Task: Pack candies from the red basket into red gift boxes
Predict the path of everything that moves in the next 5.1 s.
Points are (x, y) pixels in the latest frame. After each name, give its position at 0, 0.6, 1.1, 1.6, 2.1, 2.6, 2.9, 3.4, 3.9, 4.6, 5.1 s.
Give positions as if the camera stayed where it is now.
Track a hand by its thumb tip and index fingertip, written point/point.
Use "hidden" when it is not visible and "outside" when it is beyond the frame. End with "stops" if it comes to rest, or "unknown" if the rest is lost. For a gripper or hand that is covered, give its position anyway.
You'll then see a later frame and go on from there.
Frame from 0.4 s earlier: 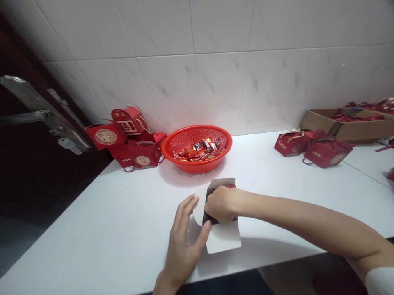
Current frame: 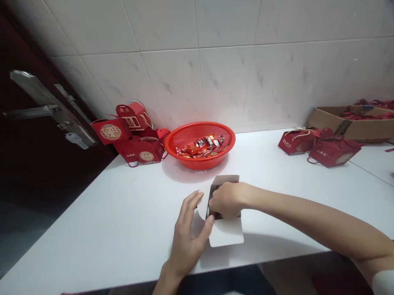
red gift box with white interior and cord handles: (223, 212) (224, 211) (227, 215) (230, 215) (230, 214) (232, 213) (230, 210) (230, 204) (229, 202) (228, 196) (227, 197)
left hand: (207, 215)/(203, 194) (208, 216)/(205, 196) (210, 220)/(207, 200) (212, 220)/(210, 200) (213, 219)/(210, 199) (215, 217)/(213, 197) (213, 212)/(211, 195) (210, 204)/(209, 187) (217, 202)/(211, 184) (219, 194)/(215, 172) (219, 193)/(222, 187)
right hand: (222, 213)/(222, 216) (232, 203)/(224, 206) (235, 213)/(239, 217) (235, 212)/(229, 219) (231, 202)/(225, 205) (241, 212)/(239, 213) (239, 204)/(238, 210) (239, 194)/(239, 186) (248, 189)/(251, 185) (234, 186)/(229, 174) (236, 178)/(231, 173)

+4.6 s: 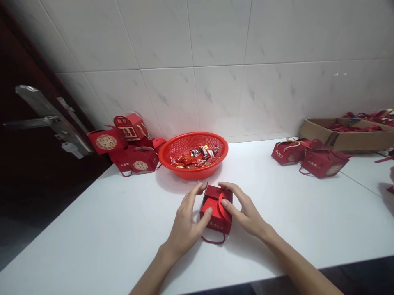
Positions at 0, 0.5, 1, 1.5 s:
left hand: (208, 207)/(204, 184) (208, 206)/(212, 200) (206, 205)/(197, 193) (205, 194)/(200, 187)
right hand: (223, 199)/(218, 186) (225, 190)/(222, 184) (221, 193)/(221, 193) (217, 200)/(218, 187)

